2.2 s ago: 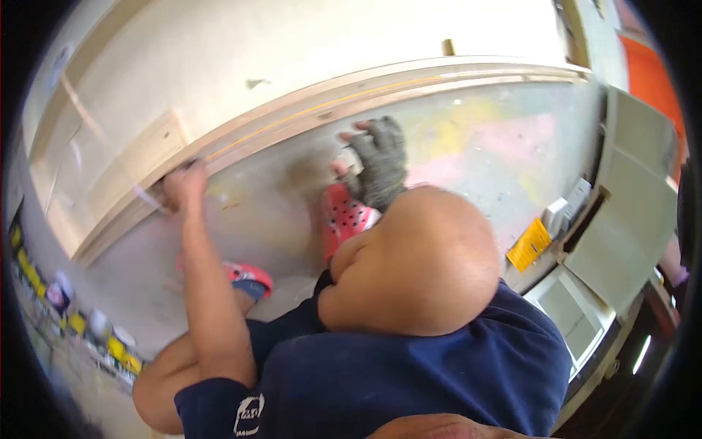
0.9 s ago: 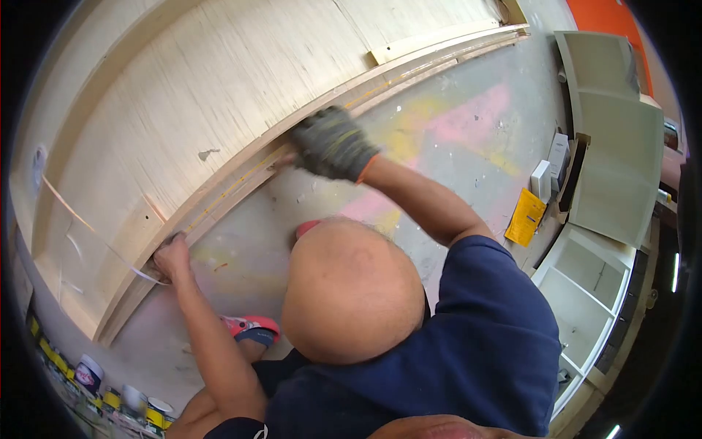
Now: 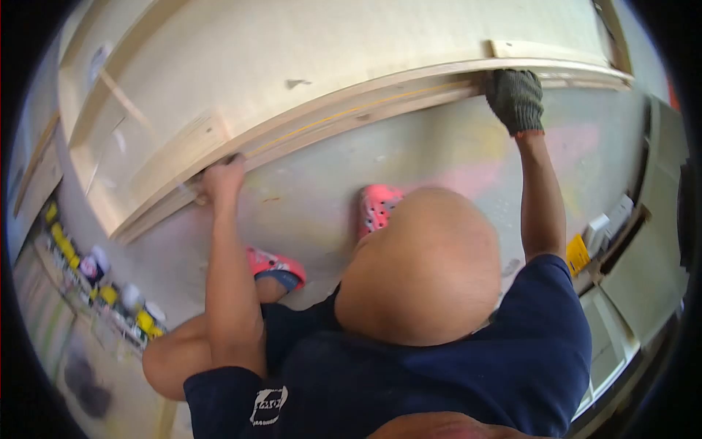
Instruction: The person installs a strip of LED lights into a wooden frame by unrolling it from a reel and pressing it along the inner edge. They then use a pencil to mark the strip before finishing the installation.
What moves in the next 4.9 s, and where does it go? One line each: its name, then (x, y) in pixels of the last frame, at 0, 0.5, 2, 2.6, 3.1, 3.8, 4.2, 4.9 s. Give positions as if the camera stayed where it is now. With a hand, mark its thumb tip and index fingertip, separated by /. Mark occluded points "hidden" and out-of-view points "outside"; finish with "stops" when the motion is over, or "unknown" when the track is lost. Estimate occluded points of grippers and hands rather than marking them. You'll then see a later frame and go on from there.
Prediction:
yellow LED strip: (236, 157) (192, 177) (81, 201) (97, 214) (81, 218) (137, 233) (146, 223) (151, 209)
white backing paper ribbon: (121, 143) (121, 143) (92, 180) (102, 165) (107, 179) stops
left hand: (241, 154)/(230, 156) (183, 185)/(184, 177) (85, 160)/(70, 160) (77, 178)/(69, 170) (102, 233)/(105, 222) (127, 232)/(121, 217) (148, 221)/(153, 219) (150, 212)/(151, 208)
right hand: (486, 73)/(496, 80) (281, 175)/(274, 156) (96, 218)/(96, 206) (123, 232)/(119, 224) (120, 239)/(111, 232) (151, 223)/(147, 221) (157, 229)/(150, 226) (180, 250)/(168, 249)

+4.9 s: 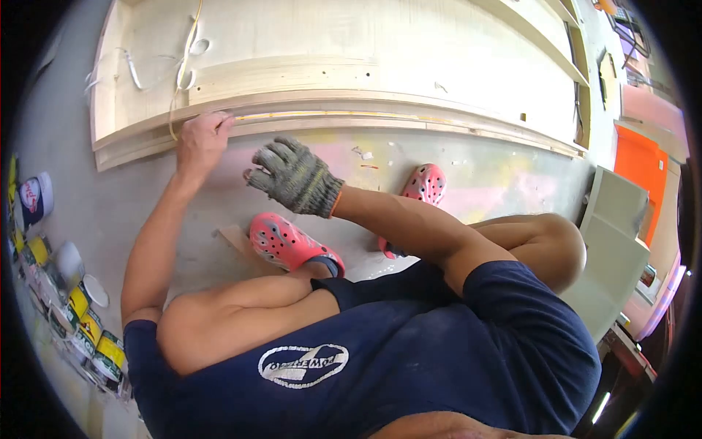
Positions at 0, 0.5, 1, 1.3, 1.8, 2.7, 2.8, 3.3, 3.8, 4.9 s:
yellow LED strip: (230, 117) (227, 120) (232, 124) (235, 120) (233, 120) (236, 122) (239, 122) (244, 118) (249, 118) (200, 129)
white backing paper ribbon: (132, 68) (132, 68) (132, 68) (132, 68) (132, 68) (132, 68) (132, 68) (132, 68) (132, 68) (185, 65)
left hand: (230, 119)/(227, 117) (222, 126)/(234, 119) (234, 138)/(234, 124) (230, 137)/(235, 120) (225, 136)/(232, 119) (230, 141)/(233, 121) (231, 141)/(233, 120) (229, 140)/(233, 118) (228, 142)/(234, 119) (163, 75)/(160, 63)
right hand: (266, 185)/(250, 176) (266, 199)/(244, 187) (269, 206)/(248, 192) (268, 205)/(251, 192) (271, 200)/(260, 189) (260, 161)/(253, 136) (254, 155)/(248, 128) (301, 143)/(298, 120) (427, 122)/(432, 124) (257, 115)/(254, 80)

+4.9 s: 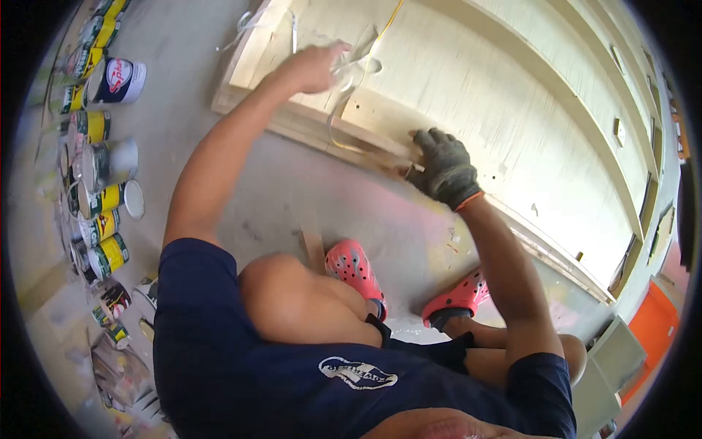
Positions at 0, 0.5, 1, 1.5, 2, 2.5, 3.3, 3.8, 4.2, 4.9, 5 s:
yellow LED strip: (349, 147) (354, 145) (361, 143) (364, 140) (333, 115) (296, 53) (235, 98) (275, 120) (274, 127) (253, 109) (253, 107)
white backing paper ribbon: (346, 68) (343, 10) outside (246, 42) stops
left hand: (337, 74)/(336, 58) outside unknown
right hand: (405, 169)/(416, 136) (406, 164)/(422, 141) (411, 168)/(426, 144) (412, 170)/(426, 142) (335, 168)/(342, 154) (299, 109)/(304, 109) (283, 130)/(287, 124) (281, 138)/(284, 129) (279, 140)/(283, 135) (261, 175)/(262, 158) (259, 181)/(257, 162)

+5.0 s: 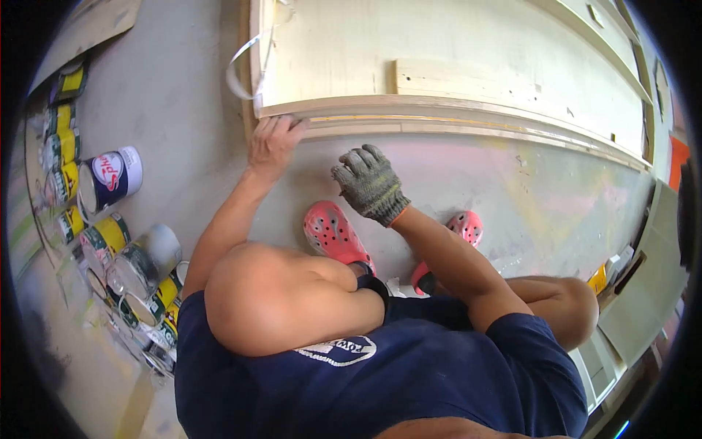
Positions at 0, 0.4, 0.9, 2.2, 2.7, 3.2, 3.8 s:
yellow LED strip: (302, 120) (302, 120) (303, 121) (315, 121) (313, 122) (271, 126) (243, 97)
left hand: (296, 134)/(305, 123) (296, 131)/(304, 123) (294, 131)/(302, 122) (297, 131)/(297, 130) (292, 134)/(301, 122) (279, 134)/(265, 130) (254, 103)/(237, 92)
right hand: (344, 191)/(337, 173) (341, 190)/(331, 177) (337, 188)/(328, 179) (348, 141)/(345, 119) (484, 143)/(493, 128) (405, 145)/(408, 123) (257, 76)/(233, 67)

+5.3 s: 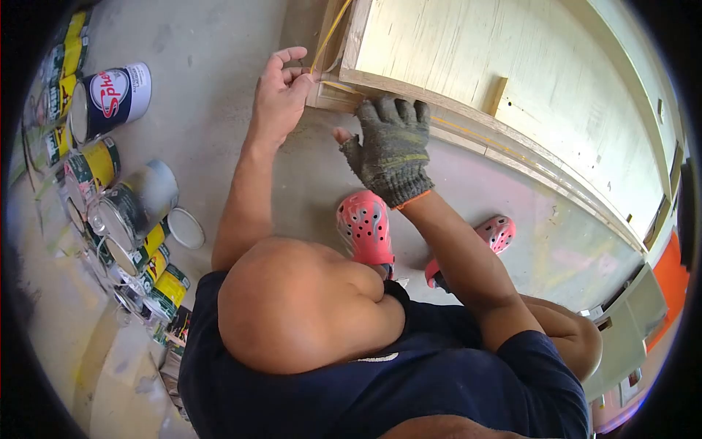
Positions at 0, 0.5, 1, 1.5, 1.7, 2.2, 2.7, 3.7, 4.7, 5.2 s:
yellow LED strip: (318, 75) (327, 83) (334, 84) (334, 81) (334, 81) (334, 81) (335, 80) (336, 85) (339, 82) (352, 58)
left hand: (309, 74)/(302, 54) (333, 86)/(322, 53) (334, 78)/(321, 39) (331, 82)/(318, 26) (330, 82)/(316, 26) (337, 75)/(308, 20) (338, 93)/(335, 90) (338, 91)/(321, 75) (338, 92)/(327, 89) (339, 86)/(327, 79)
right hand: (343, 134)/(368, 107) (358, 166)/(372, 138) (342, 136)/(366, 110) (339, 125)/(369, 101) (337, 124)/(367, 98) (336, 119)/(367, 92) (340, 125)/(365, 99) (363, 140)/(375, 108) (411, 147)/(428, 127) (334, 4)/outside

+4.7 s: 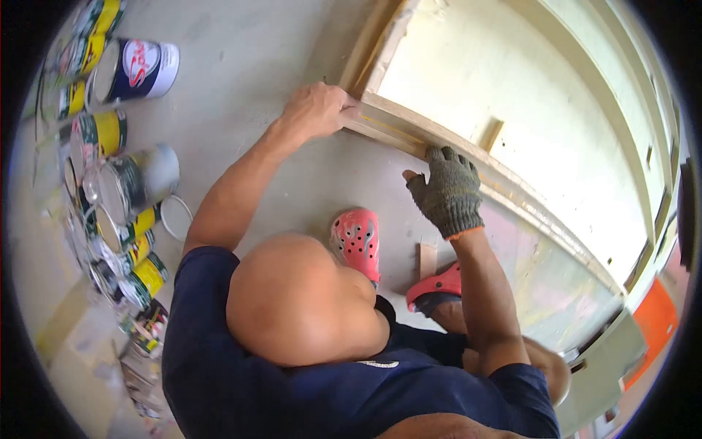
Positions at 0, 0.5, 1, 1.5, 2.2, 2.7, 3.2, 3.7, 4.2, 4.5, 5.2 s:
yellow LED strip: (356, 104) (375, 85) (373, 84) (392, 52) (420, 8) (420, 8) (420, 8) (420, 8) (420, 8) (420, 8) outside
left hand: (356, 113)/(346, 108) (358, 107)/(348, 99) (349, 113)/(349, 100) (423, 162)/(435, 103) outside unknown
right hand: (413, 171)/(429, 155) (372, 34)/(367, 25) (364, 46)/(345, 23) (410, 147)/(412, 125) (576, 413)/(568, 411) outside unknown

